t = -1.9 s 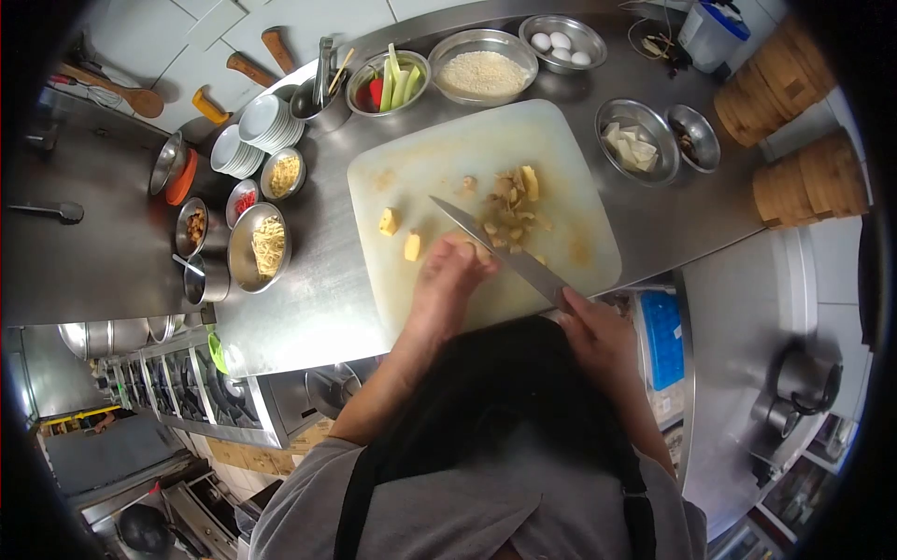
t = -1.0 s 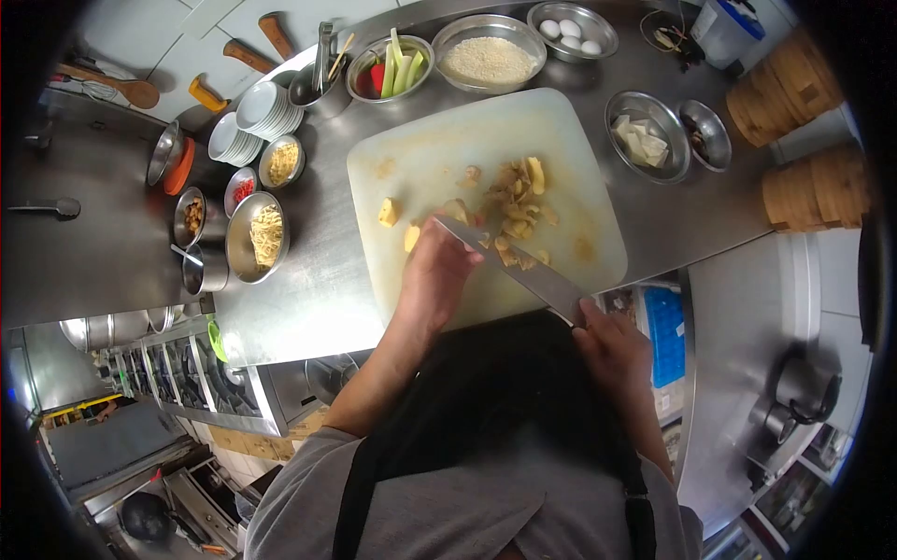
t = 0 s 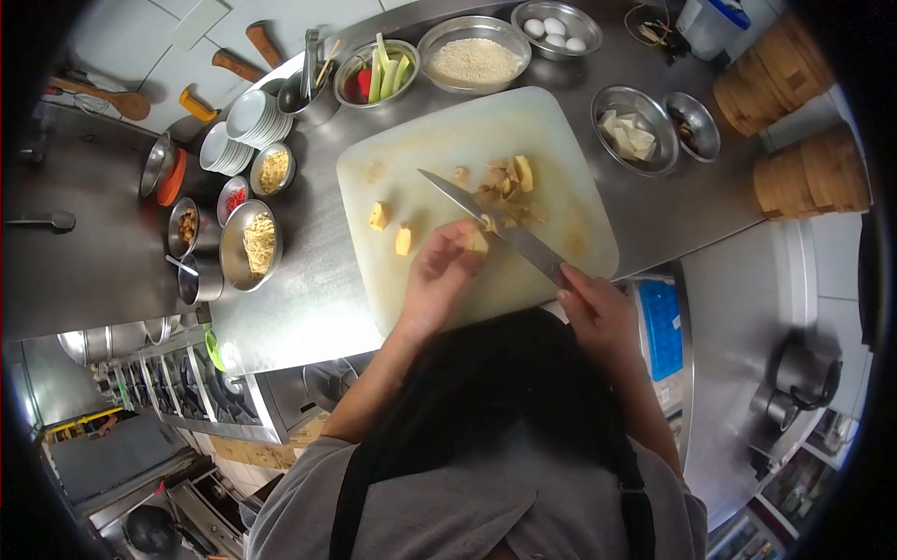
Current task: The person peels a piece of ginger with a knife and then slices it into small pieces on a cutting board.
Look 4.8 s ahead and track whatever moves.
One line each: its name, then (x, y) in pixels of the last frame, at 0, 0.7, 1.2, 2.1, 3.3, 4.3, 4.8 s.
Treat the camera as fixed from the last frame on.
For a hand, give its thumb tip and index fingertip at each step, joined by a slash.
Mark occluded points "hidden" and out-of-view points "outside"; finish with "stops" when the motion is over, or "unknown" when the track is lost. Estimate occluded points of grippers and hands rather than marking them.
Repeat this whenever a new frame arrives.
large kitchen knife: (510, 234) (511, 243) (514, 268) (513, 262) (507, 265) (512, 262) (515, 242)
piece of ginger: (476, 239) (480, 246) (439, 215) (454, 215) (449, 218) (453, 216) (449, 224)
left hand: (472, 250)/(475, 225) (474, 258)/(475, 235) (427, 218)/(434, 193) (437, 223)/(451, 201) (442, 226)/(447, 203) (443, 226)/(457, 204) (438, 228)/(448, 202)
right hand: (561, 295)/(566, 263) (562, 299)/(568, 269) (571, 326)/(576, 293) (568, 315)/(574, 282) (568, 321)/(574, 288) (568, 320)/(574, 287) (573, 307)/(576, 276)

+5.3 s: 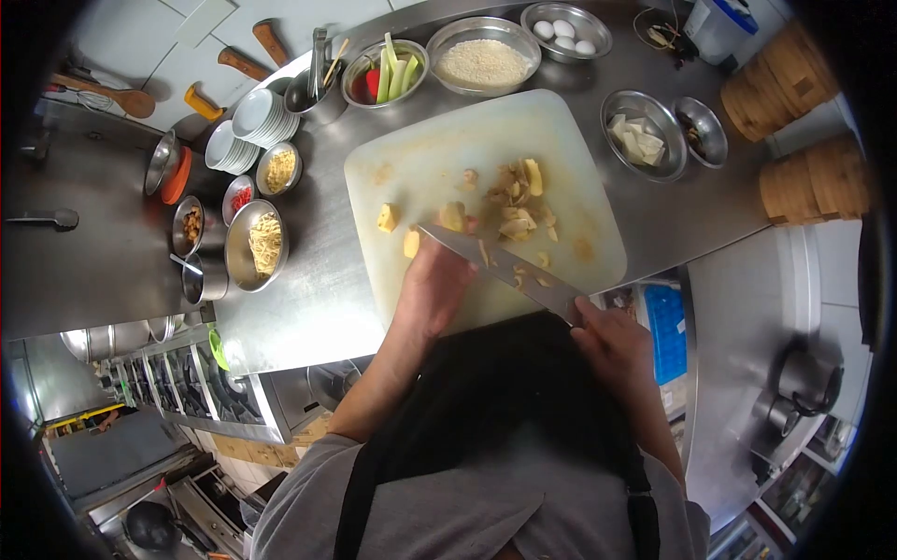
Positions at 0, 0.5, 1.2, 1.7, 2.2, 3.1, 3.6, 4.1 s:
large kitchen knife: (514, 272) (514, 273) (512, 272) (508, 268) (520, 252) (526, 250) (523, 274) (522, 274)
piece of ginger: (451, 217) (454, 224) (455, 224) (459, 226) (470, 244) (461, 228) (453, 220) (453, 222)
left hand: (435, 228)/(456, 205) (432, 224)/(461, 209) (438, 227)/(459, 208) (446, 230)/(465, 216) (461, 238)/(465, 217) (449, 232)/(455, 208) (436, 225)/(450, 206) (436, 228)/(451, 211)

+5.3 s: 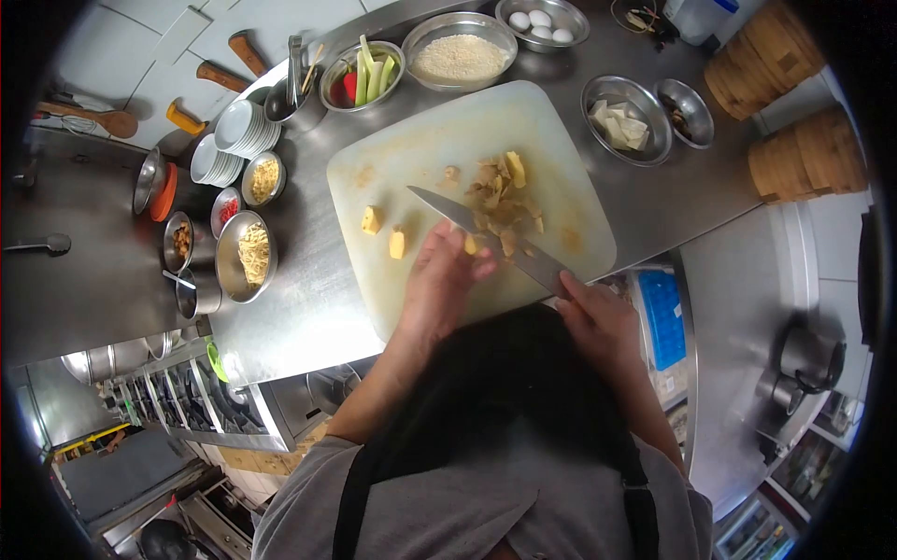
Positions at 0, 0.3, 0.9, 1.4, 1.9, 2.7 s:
large kitchen knife: (502, 241) (516, 264) (508, 240) (535, 237) (538, 236) (609, 230)
piece of ginger: (469, 242) (444, 217) (479, 251) (434, 222) (419, 214) (396, 203)
left hand: (450, 229)/(462, 214) (430, 223)/(440, 206) (461, 245)/(474, 229) (429, 231)/(424, 205) (424, 212)/(391, 170) (500, 161)/(465, 130)
right hand: (560, 304)/(566, 273) (577, 321)/(583, 290) (565, 300)/(570, 272) (587, 304)/(593, 276) (588, 297)/(598, 267) (641, 312)/(657, 286)

